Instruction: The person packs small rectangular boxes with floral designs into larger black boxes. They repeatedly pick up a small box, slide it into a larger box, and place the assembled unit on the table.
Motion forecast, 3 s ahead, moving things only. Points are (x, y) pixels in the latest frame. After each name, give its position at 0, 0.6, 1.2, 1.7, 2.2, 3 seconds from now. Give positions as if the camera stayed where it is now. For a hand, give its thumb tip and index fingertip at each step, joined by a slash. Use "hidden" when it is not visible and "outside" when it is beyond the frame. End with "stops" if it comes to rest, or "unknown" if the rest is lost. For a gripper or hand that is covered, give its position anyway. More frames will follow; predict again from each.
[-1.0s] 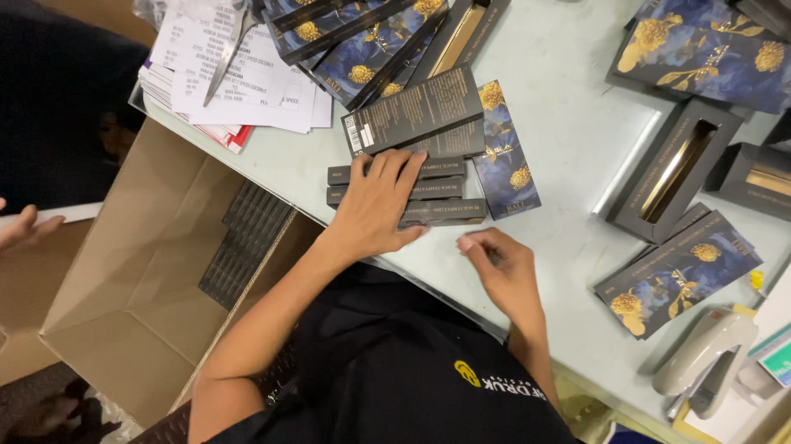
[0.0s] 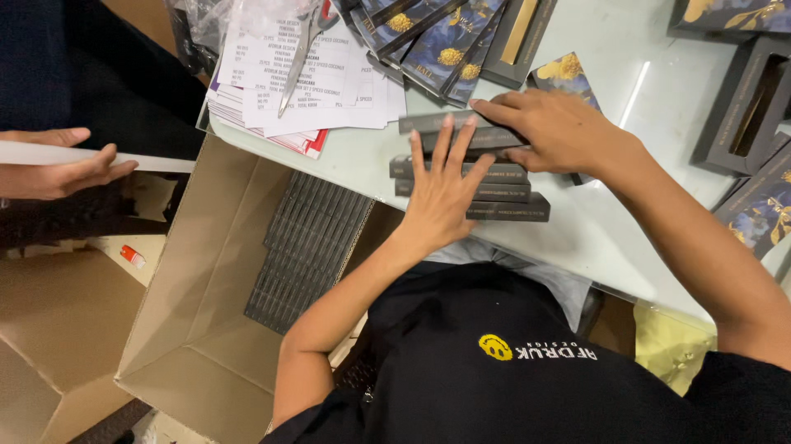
stack of slim black boxes: (467, 189) (477, 156) (498, 131) (436, 148) (242, 282) (281, 284)
left hand: (468, 222)/(490, 155) (465, 196)/(518, 105) (514, 190)/(471, 98) (436, 214)/(393, 105) (261, 312)/(218, 264) (303, 296)/(266, 267)
right hand: (510, 152)/(480, 108) (566, 152)/(568, 97) (449, 190)/(478, 76) (521, 171)/(509, 67) (451, 175)/(466, 176) (495, 192)/(518, 195)

